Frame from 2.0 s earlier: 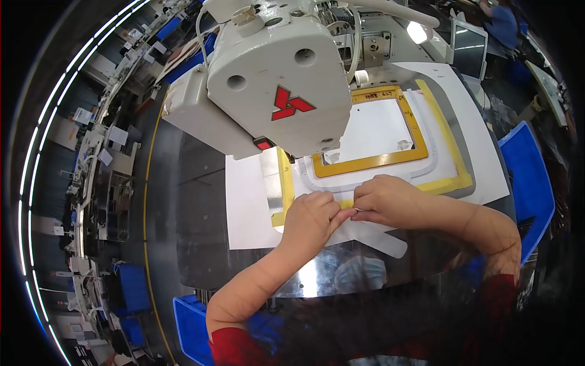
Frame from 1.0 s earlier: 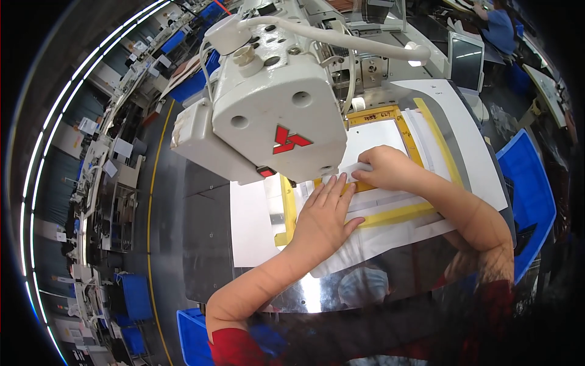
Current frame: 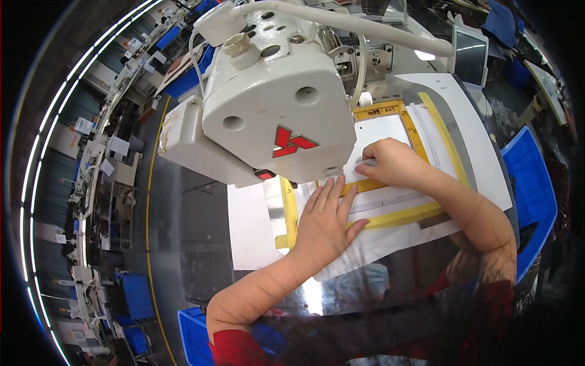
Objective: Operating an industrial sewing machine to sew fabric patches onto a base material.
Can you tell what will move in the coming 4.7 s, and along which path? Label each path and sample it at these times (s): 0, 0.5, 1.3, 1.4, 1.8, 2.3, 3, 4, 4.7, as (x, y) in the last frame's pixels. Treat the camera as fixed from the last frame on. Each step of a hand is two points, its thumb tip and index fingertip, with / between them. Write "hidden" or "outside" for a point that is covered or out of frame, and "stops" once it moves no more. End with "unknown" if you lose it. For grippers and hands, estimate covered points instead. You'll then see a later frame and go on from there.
plaid fabric panel: hidden hidden hidden hidden hidden (226, 298) (227, 300) (223, 306) (251, 261)
white reinforcement strip: (350, 173) (372, 167) (371, 163) (368, 168) stops
white reinforcement strip: (416, 236) (416, 236) (416, 236) (416, 236) hidden hidden hidden hidden (340, 240)
left hand: (362, 221)/(353, 185) (356, 218)/(351, 183) (360, 218)/(356, 189) (374, 236)/(375, 214) (373, 251)/(378, 237) (244, 291)/(236, 287) (247, 286)/(242, 283) (179, 316)/(184, 316) (255, 201)/(244, 193)
right hand: (358, 170)/(368, 164) (401, 161)/(413, 158) (405, 144)/(414, 145) (405, 155)/(412, 156) (360, 182)/(356, 177) (366, 192)/(367, 191) (378, 231)/(378, 230) (384, 256)/(377, 251) (387, 265)/(373, 254)

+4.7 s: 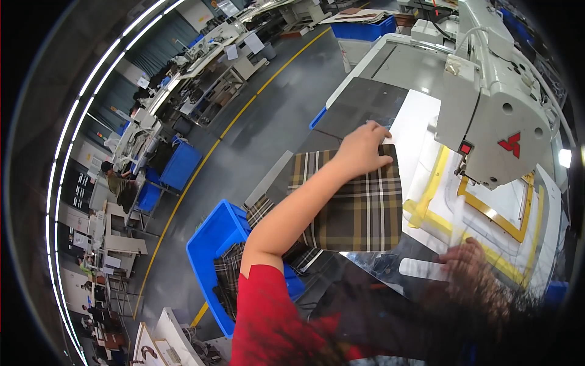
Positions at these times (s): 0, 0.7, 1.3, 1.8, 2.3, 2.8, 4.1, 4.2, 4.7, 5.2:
plaid fabric panel: (352, 203) (365, 196) (381, 194) (405, 190) (426, 201) (478, 217) (479, 226) (479, 226) (469, 225) (474, 202)
white reinforcement strip: (455, 240) (473, 268) (450, 274) (458, 289) stops
left hand: (398, 160)/(394, 147) (403, 150)/(400, 145) (422, 138)/(421, 138) (456, 153)/(457, 140) (412, 152)/(416, 138) (472, 145)/(475, 127) (475, 148)/(475, 134) (474, 145)/(475, 131) (465, 149)/(467, 136) (447, 147)/(453, 138)
right hand: (450, 291)/(452, 274) (476, 257)/(490, 240) (447, 263)/(442, 251) (447, 227)/(441, 210) (479, 244)/(480, 226) (529, 251)/(530, 247) (537, 200)/(541, 204) (536, 199)/(540, 203) (532, 199)/(538, 198) (528, 195)/(532, 193)

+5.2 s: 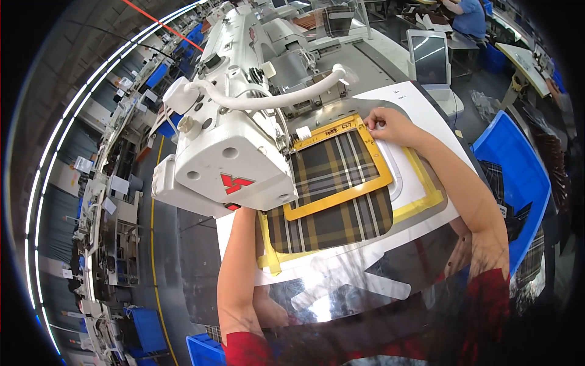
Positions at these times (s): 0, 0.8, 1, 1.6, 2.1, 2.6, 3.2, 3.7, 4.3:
plaid fabric panel: (331, 192) (341, 175) (338, 174) (333, 174) (330, 173) (338, 168) stops
plaid patch with white brand label: hidden hidden hidden hidden hidden hidden (502, 221) (507, 175) (355, 209)
left hand: (265, 187)/(265, 174) (260, 188)/(259, 178) (261, 183)/(259, 174) (314, 254)/(307, 229) (314, 254)/(307, 234) (303, 252)/(300, 234) (278, 247)/(277, 237) (284, 251)/(285, 240) (329, 228)/(325, 208)
right hand: (370, 133)/(372, 126) (361, 109)/(363, 106) (360, 106)/(361, 103) (380, 214)/(385, 208) (382, 220)/(389, 212) (375, 219)/(384, 212) (487, 207)/(493, 204) (511, 169)/(514, 172) (407, 173)/(389, 175)

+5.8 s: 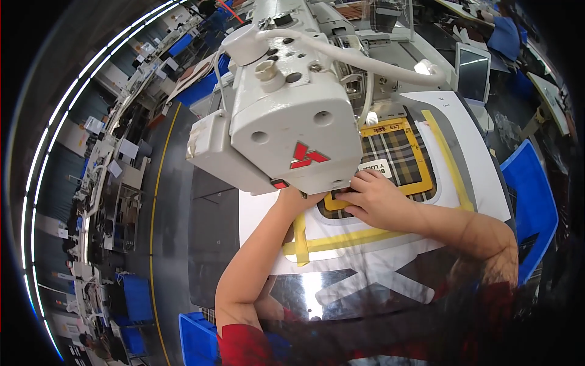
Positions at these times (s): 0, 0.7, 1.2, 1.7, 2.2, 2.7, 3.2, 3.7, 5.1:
plaid fabric panel: (384, 165) (384, 165) (384, 165) (384, 165) (384, 165) (373, 174) (371, 177) (370, 166) (375, 165)
left hand: (326, 182)/(328, 167) (329, 183)/(331, 163) (330, 175)/(335, 159) (335, 161)/(341, 147) (319, 168)/(325, 154) (315, 172)/(320, 157) (316, 167)/(310, 156) (342, 198)/(344, 176) (337, 196)/(341, 178)
right hand: (350, 211)/(339, 198) (356, 208)/(346, 195) (358, 205)/(348, 192) (359, 199)/(352, 188) (360, 206)/(353, 194) (351, 175)/(343, 161) (353, 179)/(344, 165) (407, 164)/(404, 145) (401, 166)/(400, 148)

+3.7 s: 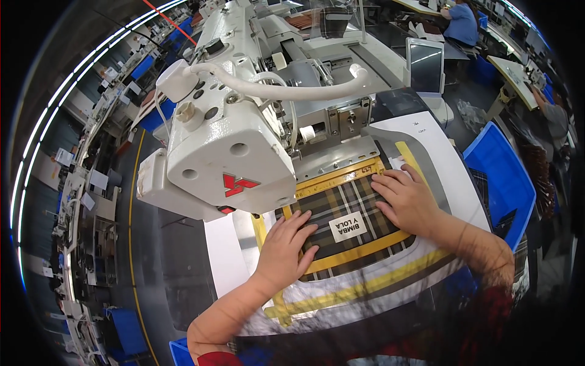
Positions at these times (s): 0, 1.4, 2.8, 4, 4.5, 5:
plaid fabric panel: (340, 218) (351, 215) (356, 213) (349, 216) (352, 213) (346, 215)
left hand: (313, 248)/(313, 227) (307, 247)/(309, 229) (367, 226)/(363, 195) (373, 230)/(368, 199) (372, 259)/(371, 231) (372, 250)/(366, 222)
right hand: (381, 203)/(377, 183) (375, 207)/(373, 186) (395, 234)/(385, 223) (392, 239)/(390, 229) (390, 237)/(389, 228) (386, 226)/(381, 221)

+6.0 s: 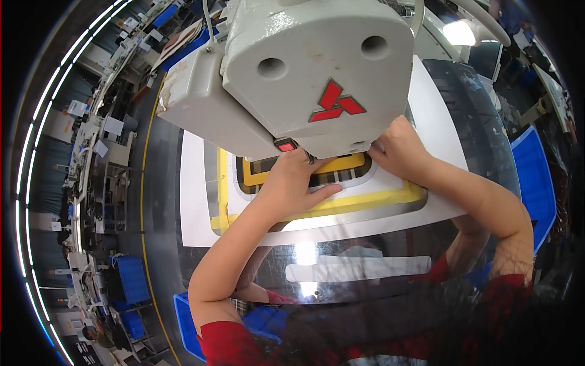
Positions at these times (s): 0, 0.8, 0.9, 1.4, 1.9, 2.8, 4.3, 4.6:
plaid fabric panel: (306, 165) (301, 171) (301, 171) (301, 171) (381, 178) hidden hidden hidden
plaid patch with white brand label: (274, 164) (297, 167) (297, 167) (297, 167) (384, 202) hidden hidden hidden
white reinforcement strip: (379, 266) (379, 266) (379, 266) (379, 266) (379, 266) (332, 269) (310, 178) (326, 171)
left hand: (335, 189)/(324, 160) (333, 277)/(344, 261) (341, 274)/(352, 257) (309, 237)/(309, 230) (363, 235)/(377, 212) (187, 293)/(178, 281) (302, 218)/(291, 206) (322, 224)/(320, 187)
right hand: (367, 138)/(369, 134) (380, 173)/(373, 166) (393, 166)/(386, 161) (426, 160)/(426, 156) (440, 242)/(446, 229) (388, 274)/(380, 271) (332, 172)/(344, 163) (340, 173)/(357, 164)

